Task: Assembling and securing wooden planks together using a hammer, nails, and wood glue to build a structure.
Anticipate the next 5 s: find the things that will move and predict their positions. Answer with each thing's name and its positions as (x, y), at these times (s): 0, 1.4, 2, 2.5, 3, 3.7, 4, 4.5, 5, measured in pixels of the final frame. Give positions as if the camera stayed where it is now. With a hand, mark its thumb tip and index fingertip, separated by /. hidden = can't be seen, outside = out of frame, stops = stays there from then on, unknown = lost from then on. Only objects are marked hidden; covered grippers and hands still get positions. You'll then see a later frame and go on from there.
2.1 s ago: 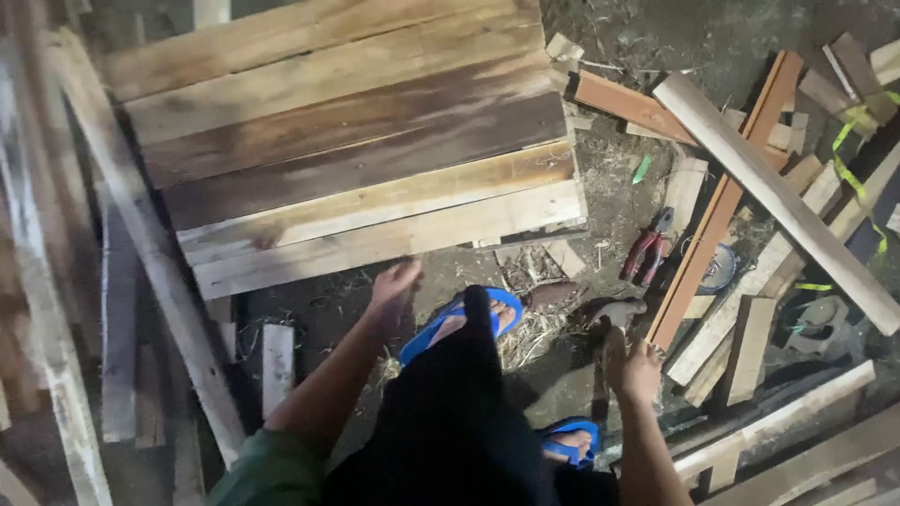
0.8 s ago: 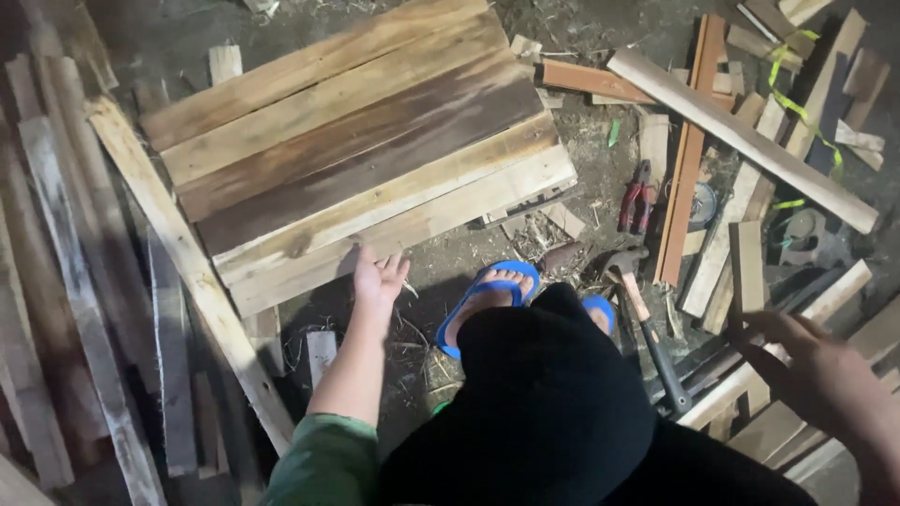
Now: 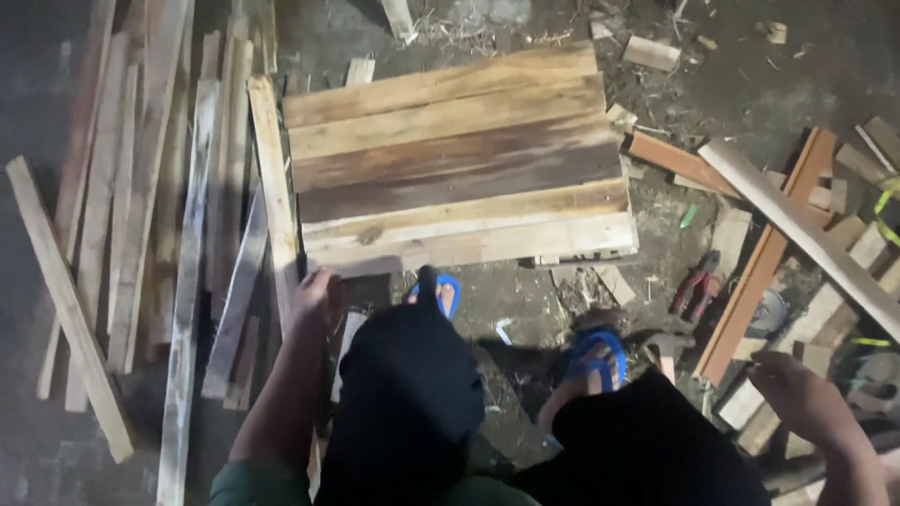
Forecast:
wooden panel of six joined planks: (457, 162) (447, 176) (455, 179) (454, 179) (460, 180) stops
left hand: (326, 270)/(333, 268) (299, 295)/(300, 310) (291, 282)/(292, 302) (276, 263)/(282, 288) (284, 251)/(292, 286) (294, 255)/(296, 279) (297, 256)/(296, 280) (299, 258)/(290, 282) (298, 248)/(292, 277)
right hand: (761, 381)/(763, 365) (623, 226)/(631, 221) (617, 216)/(628, 224) (632, 206)/(635, 233) (638, 210)/(644, 238) stops

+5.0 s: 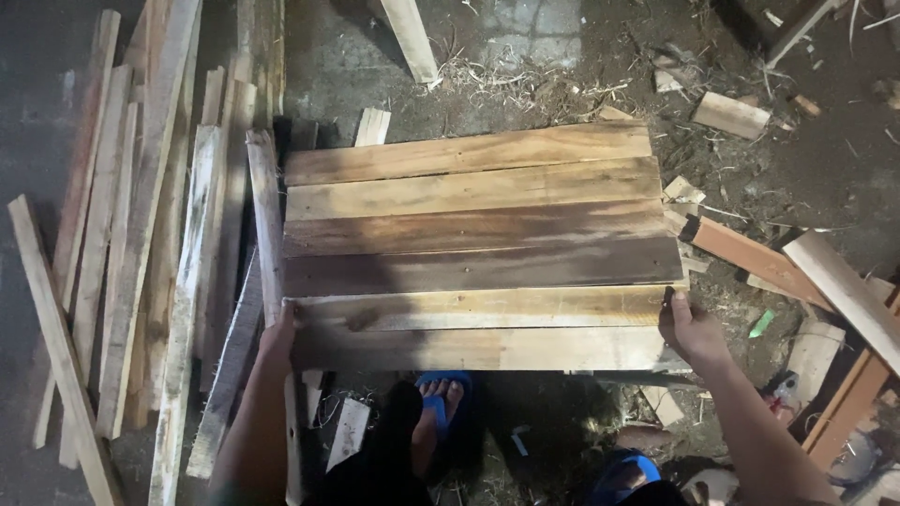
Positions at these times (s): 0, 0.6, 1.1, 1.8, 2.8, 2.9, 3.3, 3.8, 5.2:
wooden panel of six joined planks: (475, 243) (472, 248) (477, 238) (481, 250) (472, 251) (472, 251) (475, 252) (454, 262) (439, 279)
left hand: (291, 300)/(285, 324) (283, 305)/(288, 328) (282, 291)/(289, 308) (280, 310)/(292, 322) (243, 299)/(264, 299) (236, 299)/(260, 300) (236, 296)/(255, 296) (221, 294)/(234, 296) (236, 291)/(226, 313)
right hand: (673, 300)/(671, 324) (675, 309)/(681, 327) (692, 315)/(690, 330) (692, 328)/(694, 338) (698, 336)/(678, 360) (694, 334)/(682, 346) (696, 336)/(674, 360) (694, 328)/(684, 348) (623, 376)/(621, 395)

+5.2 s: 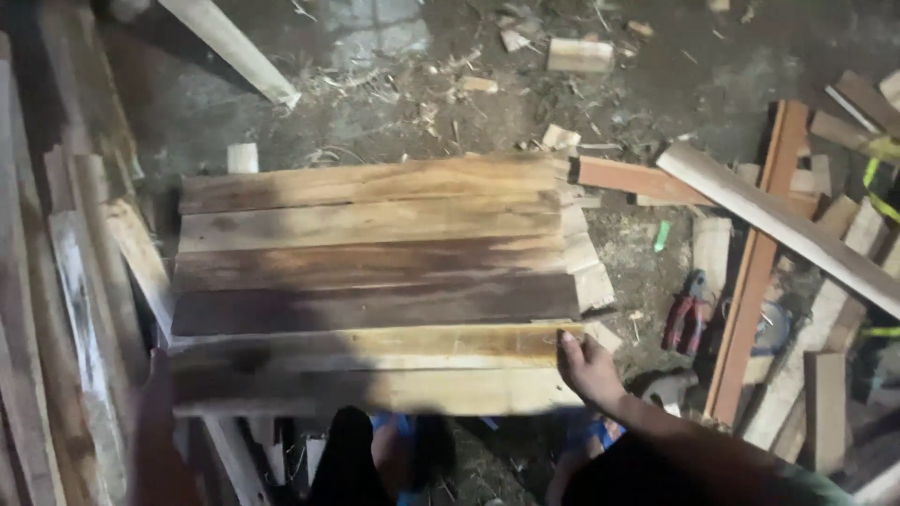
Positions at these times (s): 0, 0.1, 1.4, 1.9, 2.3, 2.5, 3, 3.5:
wooden panel of six joined planks: (373, 285) (370, 281) (331, 275) stops
long pale wooden plank: (787, 232) (787, 232) (794, 274) (778, 295) (693, 312) stops
left hand: (157, 351)/(156, 374) (164, 354)/(168, 356) unknown
right hand: (565, 340)/(568, 356) (561, 340)/(565, 355) (801, 307)/(820, 269) (766, 324)/(819, 317) (746, 360)/(753, 363) (744, 469)/(754, 477) outside outside

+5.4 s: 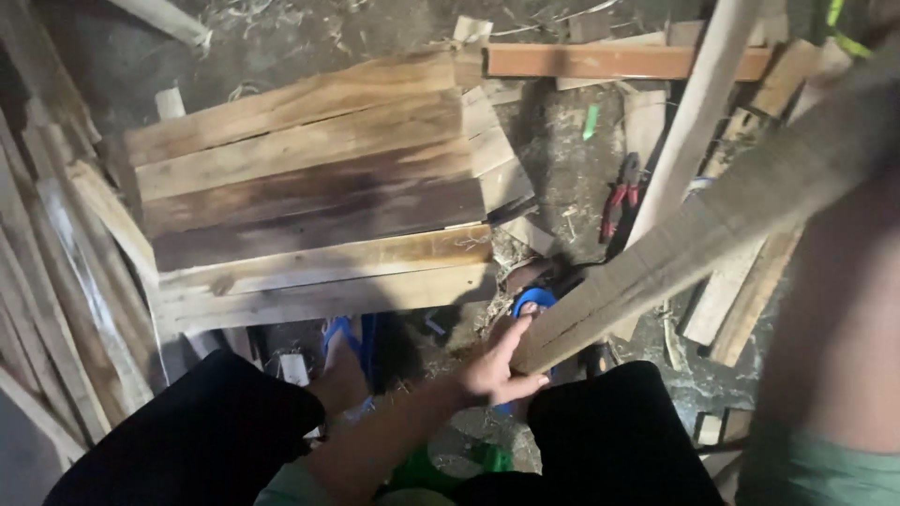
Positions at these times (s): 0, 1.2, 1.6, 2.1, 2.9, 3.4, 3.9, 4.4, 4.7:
light tan wooden plank: (731, 225) (430, 160) (465, 154) (837, 156) (744, 339) stops
whitish wooden plank: (745, 253) (745, 253) (745, 253) (745, 253) (796, 183) (798, 190) (641, 160) (495, 173) (491, 173)
left hand: (544, 385)/(534, 314) (444, 318)/(450, 324) (444, 319)/(447, 324) (438, 325)/(448, 326) (440, 326)/(449, 327) (448, 327)/(455, 327) (449, 288)/(463, 298) (444, 290)/(455, 299) (443, 288)/(456, 296)

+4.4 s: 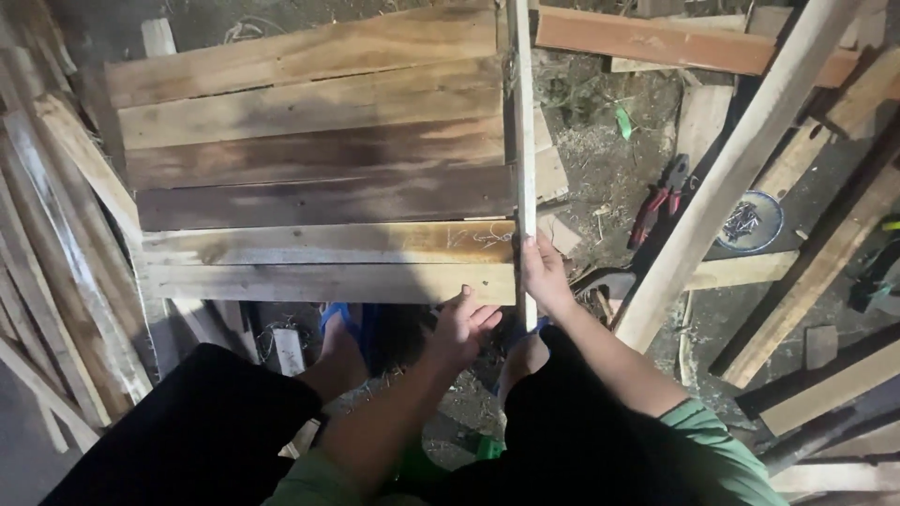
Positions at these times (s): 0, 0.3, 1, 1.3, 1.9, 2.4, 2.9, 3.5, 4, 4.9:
wooden panel of six joined planks: (323, 169) (323, 166) (316, 155) (303, 108) (251, 56) (249, 72) (248, 54) (300, 4) (308, 50) (343, 70)
whitish wooden plank: (526, 155) (521, 153) (735, 143) (799, 214) (537, 135) (531, 161) (480, 201) (505, 193) (521, 221) (572, 236)
left hand: (465, 279)/(472, 287) (465, 276)/(474, 284) (438, 280)/(464, 282) (378, 245)/(418, 231) (265, 123)/(317, 140) (284, 150)/(337, 182) (290, 162)/(349, 194) (200, 338)/(246, 279) (171, 279)/(206, 258) (141, 276)/(147, 241)
right hand: (529, 237)/(519, 227) (528, 232)/(513, 240) (630, 248)/(690, 215) (798, 217)/(830, 192) (478, 223)/(488, 200) (470, 242)/(498, 186) (478, 150)/(398, 77) (504, 66)/(498, 37) (538, 172)/(508, 118) (619, 223)/(632, 162)

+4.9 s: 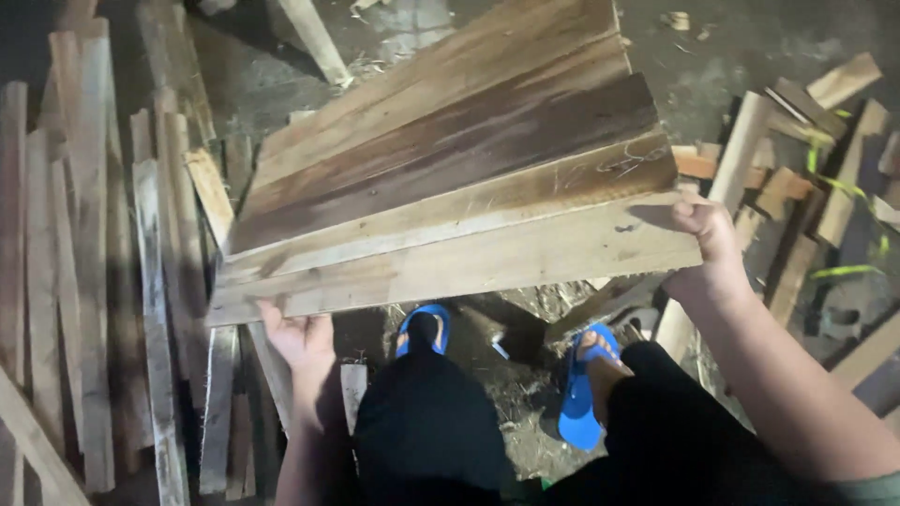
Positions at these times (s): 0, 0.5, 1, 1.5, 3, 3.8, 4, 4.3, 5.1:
wooden panel of six joined planks: (443, 183) (405, 160) (368, 149) (383, 144) (364, 137) (387, 135) (407, 139) (417, 153) (439, 180)
whitish wooden plank: (612, 299) (626, 321) (632, 306) (643, 306) (621, 317) (645, 334) (657, 337) (659, 340) (674, 341)
left hand: (262, 302)/(272, 277) (234, 290)/(208, 251) (168, 282)/(186, 226) (167, 293)/(175, 237) (183, 294)/(192, 239) (189, 302)/(201, 246) (183, 305)/(189, 253) (176, 316)/(185, 263) (182, 319)/(183, 262)
right hand: (662, 263)/(672, 216) (739, 253)/(693, 221) (734, 235)/(698, 217) (737, 230)/(696, 212) (715, 250)/(679, 215) (706, 261)/(676, 225) (710, 264)/(681, 232) (695, 265)/(671, 225) (692, 253)/(662, 225)

